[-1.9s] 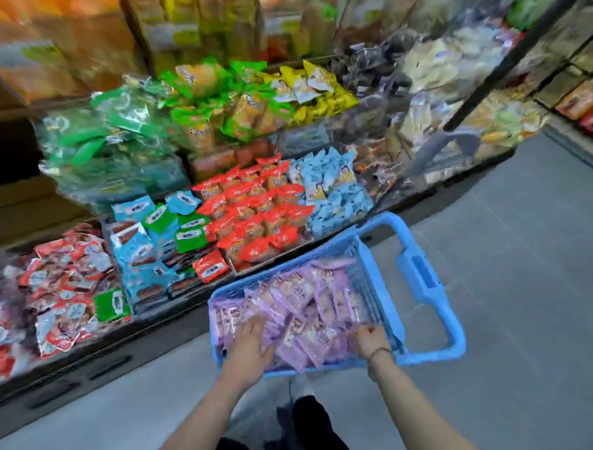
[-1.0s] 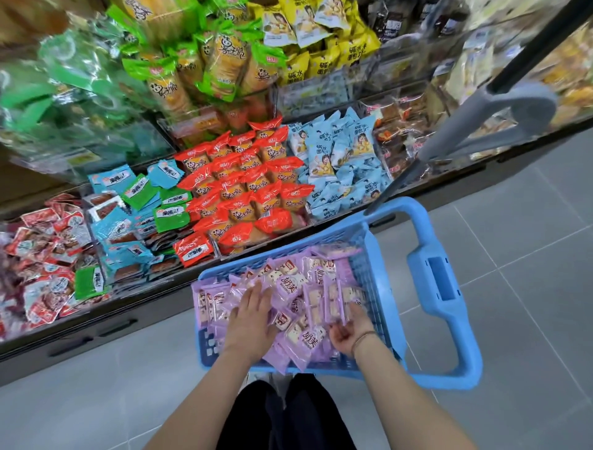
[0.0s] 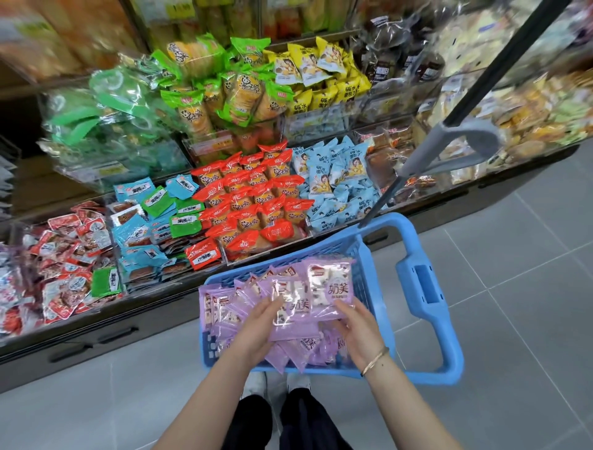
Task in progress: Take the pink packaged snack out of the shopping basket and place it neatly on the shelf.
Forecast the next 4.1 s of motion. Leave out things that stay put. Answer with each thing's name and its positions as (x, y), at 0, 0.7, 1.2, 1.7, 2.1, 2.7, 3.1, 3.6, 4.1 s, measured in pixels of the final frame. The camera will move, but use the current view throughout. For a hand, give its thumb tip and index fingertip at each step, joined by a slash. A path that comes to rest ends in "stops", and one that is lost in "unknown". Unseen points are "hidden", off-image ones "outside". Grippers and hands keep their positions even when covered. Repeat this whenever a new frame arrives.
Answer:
pink snack packet: hidden (300, 341) (300, 341) (301, 340) (302, 338) (306, 324) (268, 324) (73, 314) outside
pink snack packet: hidden (321, 315) (322, 319) (270, 331) (226, 352) (185, 368) (77, 374) outside outside
pink snack packet: (330, 286) (261, 313) (238, 334) (273, 358) (237, 379) (200, 390) (91, 401) outside outside
pink snack packet: (290, 302) (266, 341) (246, 363) (245, 377) (243, 387) (211, 394) (115, 400) outside outside
left hand: (283, 291)/(276, 290) (262, 313)/(247, 307) (239, 336)/(239, 331) (277, 321)/(264, 318) (229, 355)/(231, 350) (190, 370)/(196, 363) (75, 381)/(88, 372) outside outside
right hand: (332, 301)/(329, 297) (325, 319)/(318, 327) (322, 318)/(322, 320) (276, 331)/(278, 320) (309, 342)/(310, 352) (301, 331)/(304, 333) (276, 334)/(276, 333) (105, 321)/(96, 321) (17, 209)/(1, 207)

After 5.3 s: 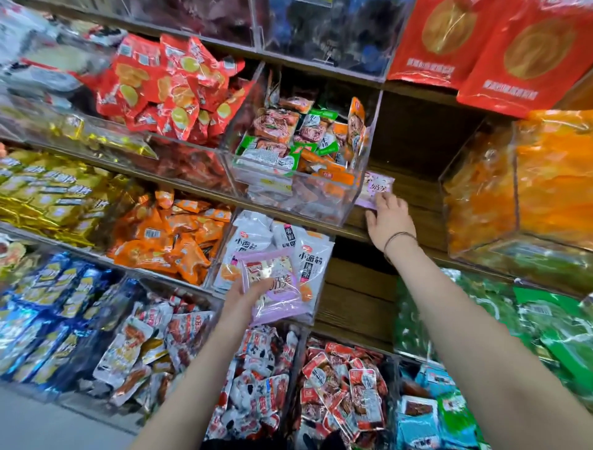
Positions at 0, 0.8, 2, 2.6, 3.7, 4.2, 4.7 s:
pink snack packet: (374, 188) (384, 181) stops
pink snack packet: (270, 278) (275, 281) (431, 244) (425, 220) (435, 190) stops
pink snack packet: (277, 309) (280, 308) (311, 287) (311, 287) (312, 285) (323, 283) (406, 202)
pink snack packet: (280, 316) (283, 315) (314, 319) (314, 317) (314, 318) (302, 297) (308, 289)
left hand: (274, 279)/(244, 270) (276, 280)/(252, 265) (308, 277)/(304, 272) (307, 277)/(302, 276) (305, 274)/(305, 276) (292, 271)/(307, 278) (298, 282)/(305, 278)
right hand: (369, 208)/(378, 191) (332, 263)/(335, 252) (408, 270)/(444, 258) (393, 254)/(414, 232) (316, 295)/(332, 298) (331, 295)/(334, 297) (416, 215)/(411, 211)

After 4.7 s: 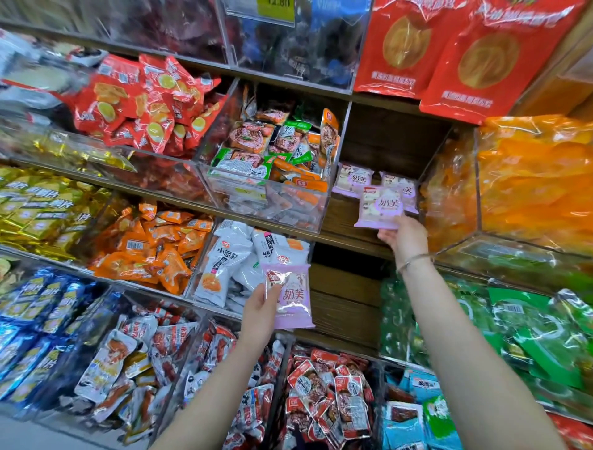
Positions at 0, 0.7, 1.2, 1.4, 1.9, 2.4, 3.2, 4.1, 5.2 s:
pink snack packet: (381, 207) (358, 172) (355, 174) (355, 174) (355, 174) (355, 174) (355, 174) (355, 174) hidden
pink snack packet: (288, 295) (289, 296) (289, 293) (311, 291) (393, 210) (400, 189) (400, 189) (400, 189) hidden
left hand: (277, 288)/(285, 284) (277, 284)/(284, 288) (281, 283)/(283, 294) (299, 283)/(288, 292) (289, 298)/(278, 279) (288, 298)/(278, 282) (285, 291)/(272, 265) outside outside
right hand: (391, 219)/(387, 215) (364, 183)/(372, 183) (290, 304)/(298, 309) (322, 298)/(325, 296) (403, 216)/(402, 222) (379, 221)/(412, 202) (390, 233)/(387, 227) outside outside

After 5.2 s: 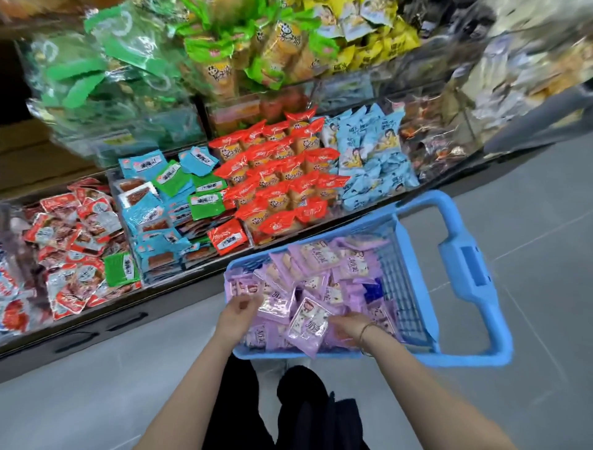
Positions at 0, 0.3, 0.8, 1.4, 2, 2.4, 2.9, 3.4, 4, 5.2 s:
pink snack packet: hidden hidden hidden hidden hidden hidden (364, 307) (394, 304) (145, 340) outside
pink snack packet: (309, 324) (306, 322) (348, 308) (310, 290) (309, 288) (290, 301) (259, 307) (259, 309) (11, 398) outside
pink snack packet: (287, 269) (287, 269) (292, 274) (281, 286) (302, 322) (288, 333) (261, 340) (267, 341) (39, 429) outside
pink snack packet: (275, 302) (271, 300) (280, 300) (265, 311) (296, 333) (285, 344) (259, 352) (267, 354) (55, 435) outside
left hand: (262, 297)/(259, 303) (279, 259)/(265, 277) (284, 280)/(260, 273) (266, 319)/(265, 293) (306, 292)/(272, 281) (299, 308)/(274, 287) (265, 322)/(250, 308) (265, 319)/(250, 303) (38, 395)/(35, 383) outside
right hand: (325, 316)/(331, 325) (305, 319)/(312, 318) (349, 303)/(346, 303) (307, 280)/(302, 276) (299, 284)/(321, 269) (339, 295)/(340, 293) (358, 322)/(368, 317) (389, 312)/(388, 311) (187, 332)/(187, 326) outside/(20, 137)

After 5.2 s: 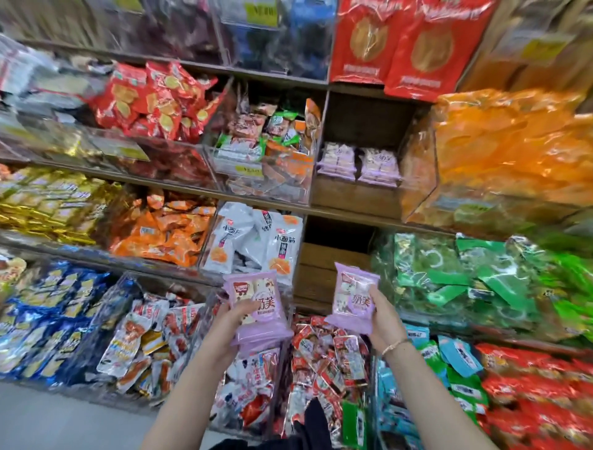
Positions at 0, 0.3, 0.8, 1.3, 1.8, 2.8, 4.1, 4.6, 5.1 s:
pink snack packet: (354, 298) (348, 204) (337, 148) (337, 145) stops
pink snack packet: (255, 302) (262, 228) (250, 186) (259, 194) (268, 196) (357, 152) (354, 124) stops
pink snack packet: (262, 332) (267, 286) (261, 262) (268, 270) (280, 273) (291, 259) (290, 258) (297, 258) (362, 205)
pink snack packet: (260, 346) (268, 292) (259, 263) (269, 270) (281, 274) (293, 280) (294, 277) (278, 267) (289, 260)
left hand: (260, 305)/(260, 300) (268, 261)/(264, 258) (257, 241)/(258, 241) (263, 244)/(265, 246) (278, 247)/(277, 250) (293, 240)/(286, 243) (292, 242)/(285, 241) (275, 230)/(285, 241) (271, 246)/(270, 249)
right hand: (364, 287)/(359, 285) (360, 222)/(356, 213) (350, 151)/(351, 152) (345, 153)/(356, 153) (319, 210)/(330, 206) (377, 187)/(377, 194) (348, 195)/(357, 180) (303, 257)/(309, 258) (372, 215)/(367, 207)

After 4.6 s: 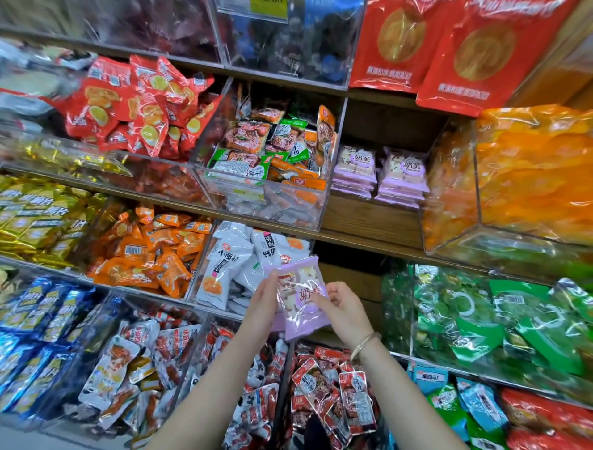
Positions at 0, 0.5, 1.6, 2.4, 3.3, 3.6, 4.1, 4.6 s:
pink snack packet: (302, 296) (381, 237) (358, 155) stops
pink snack packet: (280, 314) (293, 296) (293, 296) (360, 269) (404, 166) (408, 159) (409, 165) (409, 165)
left hand: (277, 266)/(289, 271) (272, 276)/(271, 276) (270, 275)/(266, 276) (299, 293)/(291, 278) (303, 318)/(291, 282) (303, 320)/(291, 282) (302, 317)/(297, 291) outside
right hand: (309, 294)/(316, 295) (392, 249)/(386, 238) (361, 167)/(377, 167) (373, 273)/(368, 273) (400, 201)/(424, 181) (392, 194)/(397, 161) (394, 226)/(407, 203) outside

